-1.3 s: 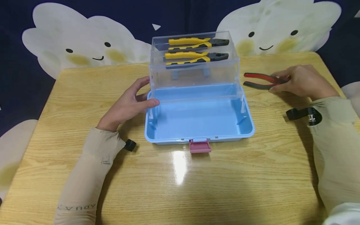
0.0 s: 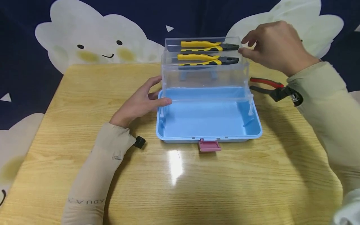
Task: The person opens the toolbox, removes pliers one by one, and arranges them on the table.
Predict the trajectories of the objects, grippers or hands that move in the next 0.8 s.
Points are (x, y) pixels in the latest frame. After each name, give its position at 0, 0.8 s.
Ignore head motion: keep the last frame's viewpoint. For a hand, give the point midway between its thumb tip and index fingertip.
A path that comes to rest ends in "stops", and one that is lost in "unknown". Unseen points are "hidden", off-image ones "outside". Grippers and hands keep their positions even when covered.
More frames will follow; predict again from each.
right hand: (246, 48) (222, 54)

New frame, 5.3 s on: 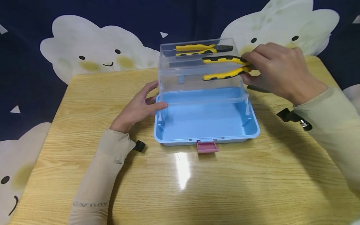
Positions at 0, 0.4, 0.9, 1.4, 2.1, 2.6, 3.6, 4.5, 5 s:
yellow and black pliers: (237, 66) (245, 71) (248, 77) (256, 76) (270, 74) (279, 75) (277, 87) (275, 94) (275, 95)
right hand: (246, 67) (254, 72) (254, 79) (262, 79) (278, 78) (287, 80) (283, 94) (280, 100) (280, 101)

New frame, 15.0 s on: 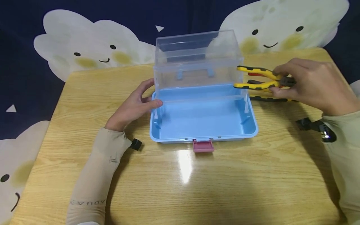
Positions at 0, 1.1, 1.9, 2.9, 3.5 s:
yellow and black pliers: (269, 79) (283, 83) (278, 97) (280, 106) (282, 108)
right hand: (276, 84) (295, 90) (285, 102) (285, 113) (286, 114)

